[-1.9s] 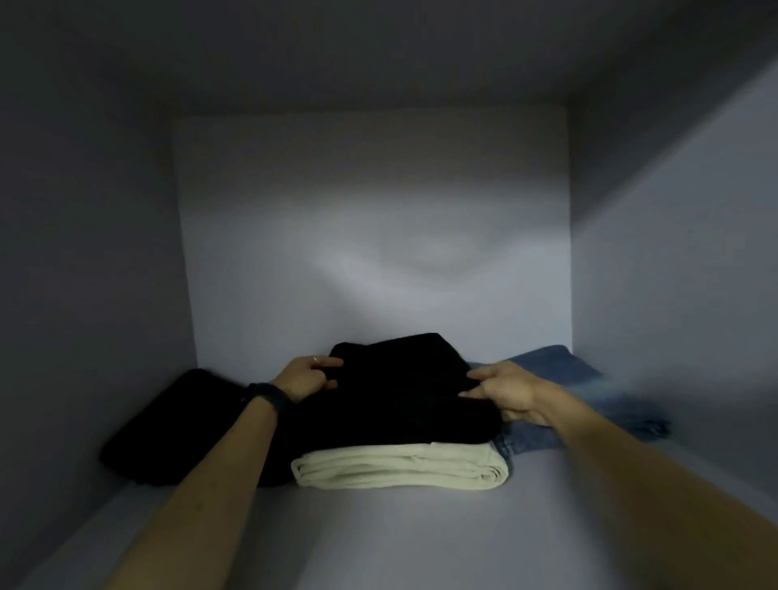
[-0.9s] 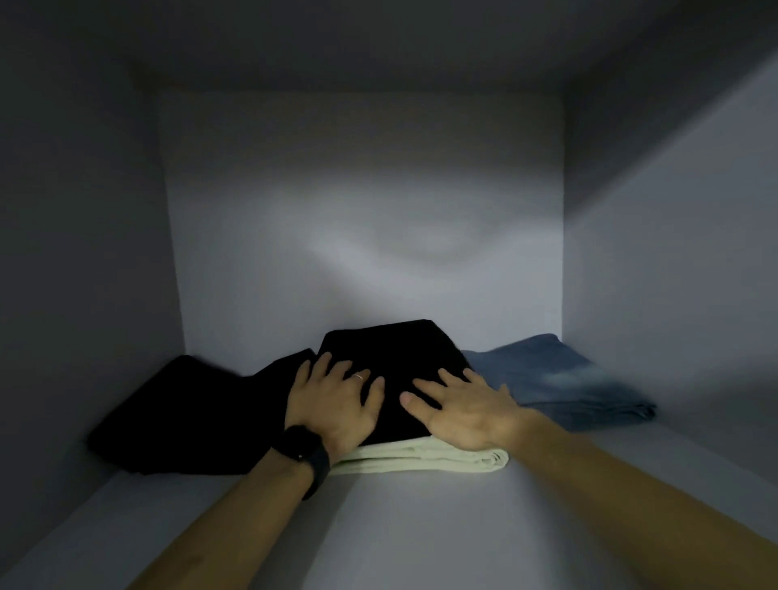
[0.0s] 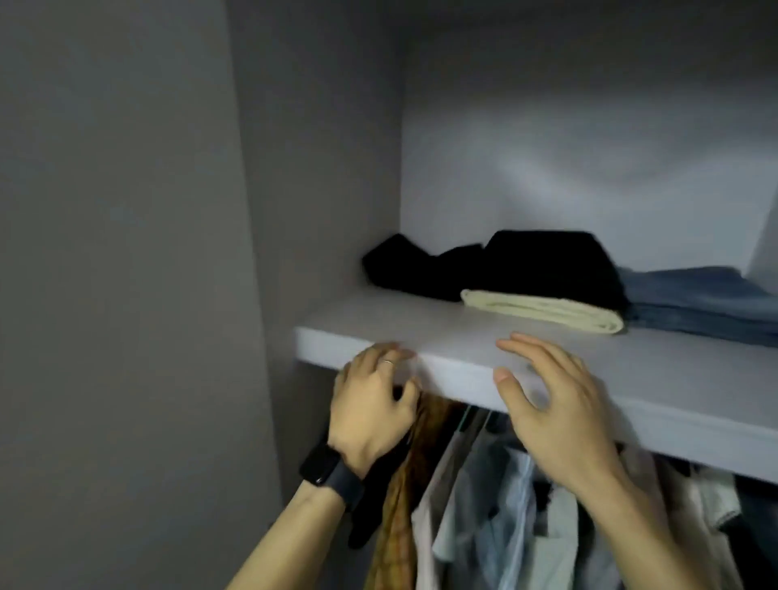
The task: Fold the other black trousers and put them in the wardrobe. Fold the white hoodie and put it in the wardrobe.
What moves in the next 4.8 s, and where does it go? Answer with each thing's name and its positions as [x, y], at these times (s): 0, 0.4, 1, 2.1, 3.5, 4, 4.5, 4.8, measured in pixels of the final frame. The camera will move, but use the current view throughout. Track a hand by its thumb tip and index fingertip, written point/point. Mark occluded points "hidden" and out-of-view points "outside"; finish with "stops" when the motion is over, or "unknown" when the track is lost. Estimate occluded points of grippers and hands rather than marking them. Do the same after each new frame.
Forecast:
left hand: [407, 385]/[407, 361] outside unknown
right hand: [496, 375]/[490, 350] outside unknown

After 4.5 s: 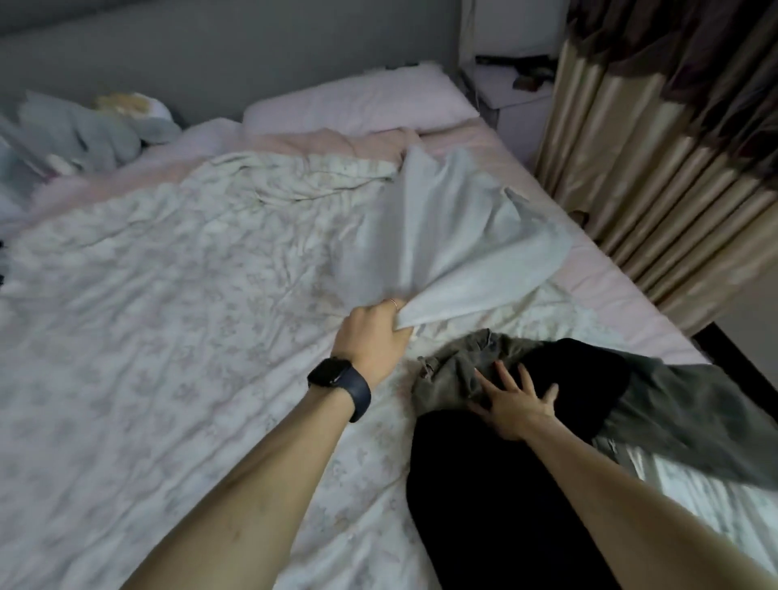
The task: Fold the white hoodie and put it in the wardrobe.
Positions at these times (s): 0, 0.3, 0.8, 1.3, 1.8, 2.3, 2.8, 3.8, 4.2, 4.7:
white hoodie with dog print: [452, 243] [468, 262] [236, 435] outside outside outside outside outside outside outside
left hand: [405, 321]/[411, 312] [338, 316]/[339, 338] unknown
right hand: [467, 404]/[477, 370] [418, 421]/[501, 349] unknown

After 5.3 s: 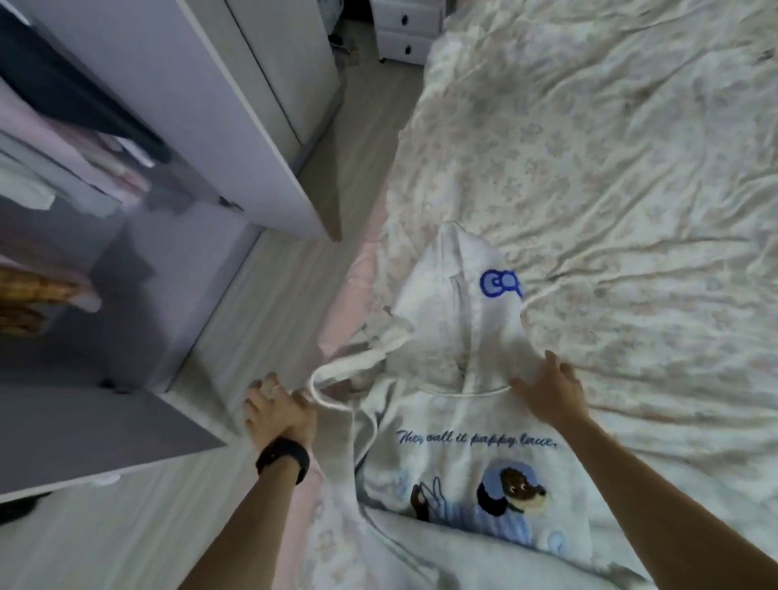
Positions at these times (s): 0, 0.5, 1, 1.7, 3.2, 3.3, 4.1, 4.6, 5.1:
white hoodie with dog print: [474, 505] [467, 501] outside hidden [555, 523] [555, 523] [762, 560] [763, 513] outside
left hand: [298, 397]/[276, 385] [389, 387]/[379, 394] [443, 472]/[427, 500] unknown
right hand: [511, 377]/[545, 353] [556, 393]/[572, 392] outside unknown

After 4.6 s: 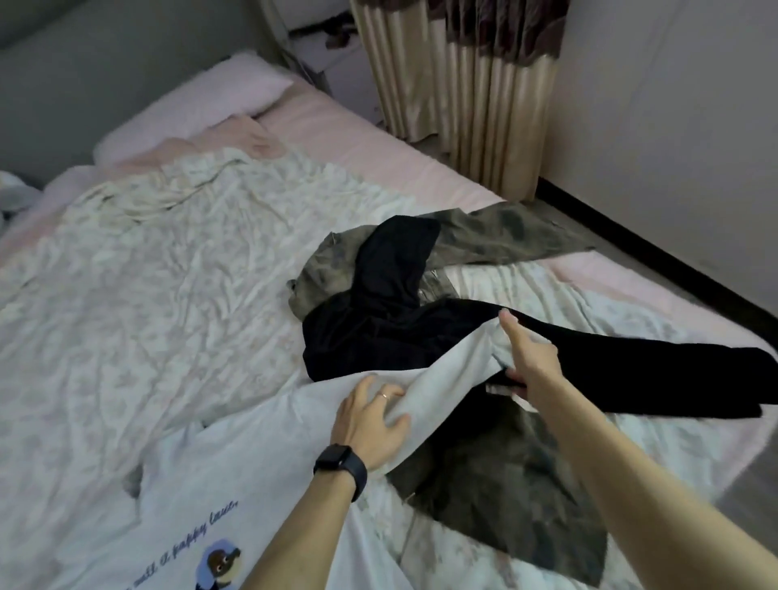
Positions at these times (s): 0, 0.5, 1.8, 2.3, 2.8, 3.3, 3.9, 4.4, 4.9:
white hoodie with dog print: [249, 529] [292, 445] [406, 401] outside outside outside outside [236, 589] outside
left hand: [406, 414]/[403, 393] [490, 374]/[486, 355] [472, 274]/[474, 275] [426, 409]/[417, 364] [329, 565]/[310, 523] outside outside outside outside
right hand: [500, 310]/[513, 344] [556, 309]/[564, 332] [569, 321]/[568, 327] [450, 388]/[455, 343] [369, 517]/[373, 458] outside outside outside outside

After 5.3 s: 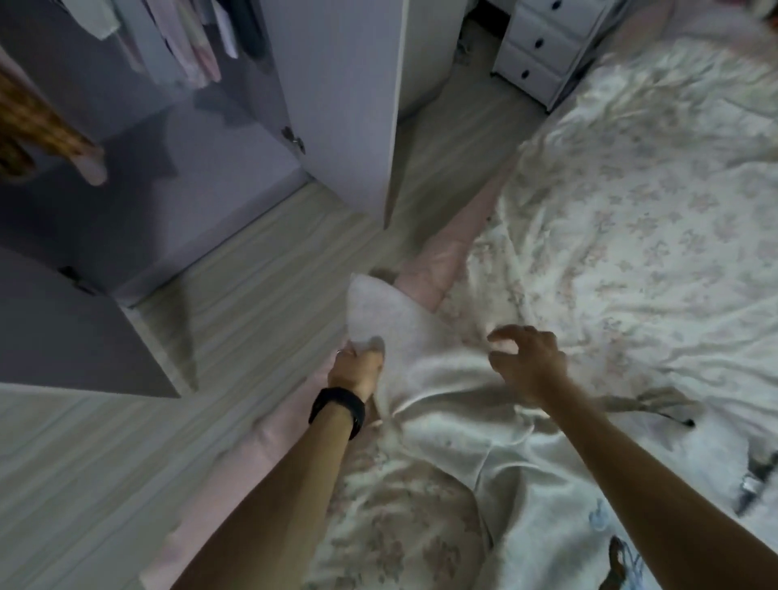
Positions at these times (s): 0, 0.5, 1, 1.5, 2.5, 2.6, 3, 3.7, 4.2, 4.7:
white hoodie with dog print: [565, 505] [495, 435] [475, 407] [537, 450] outside outside outside outside outside outside
left hand: [377, 341]/[373, 357] [340, 286]/[331, 296] [348, 292]/[338, 307] [345, 315]/[326, 309] outside outside outside outside outside outside
right hand: [491, 356]/[486, 338] [423, 251]/[424, 258] [379, 288]/[402, 298] [398, 315]/[412, 295] outside outside outside outside outside outside

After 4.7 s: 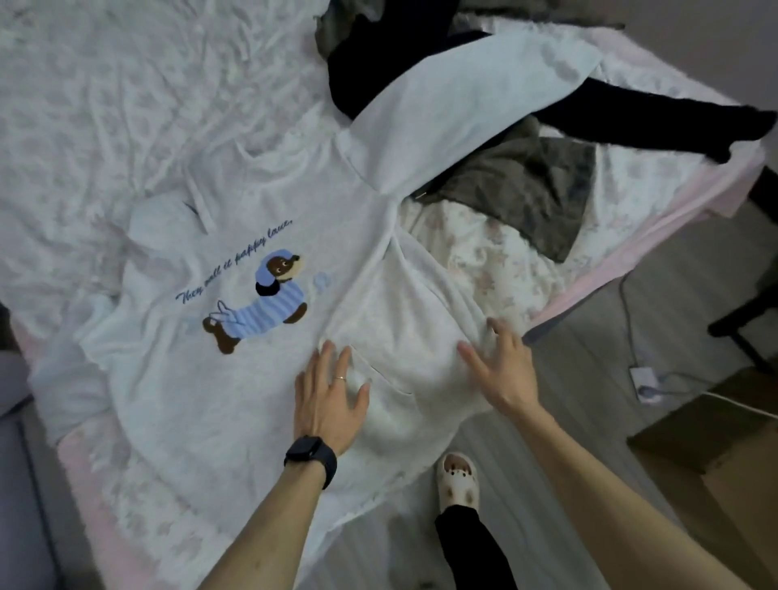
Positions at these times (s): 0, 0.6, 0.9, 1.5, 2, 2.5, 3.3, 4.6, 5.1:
white hoodie with dog print: [286, 347] [296, 342] [293, 343] [257, 278] [241, 247] [230, 232] [239, 272] [283, 185] [441, 96]
left hand: [364, 385]/[345, 351] [336, 371]/[326, 340] [235, 321]/[220, 297] [158, 200]/[158, 211] [149, 181]/[136, 174] [121, 150]/[124, 153] [120, 245]/[116, 249] [450, 93]/[435, 66] [500, 3]/[495, 12]
right hand: [462, 344]/[485, 331] [442, 327]/[452, 296] [328, 259]/[338, 230] [208, 149]/[246, 165] [229, 143]/[248, 128] [203, 85]/[205, 88] [281, 132]/[290, 126] [539, 86]/[551, 112] outside

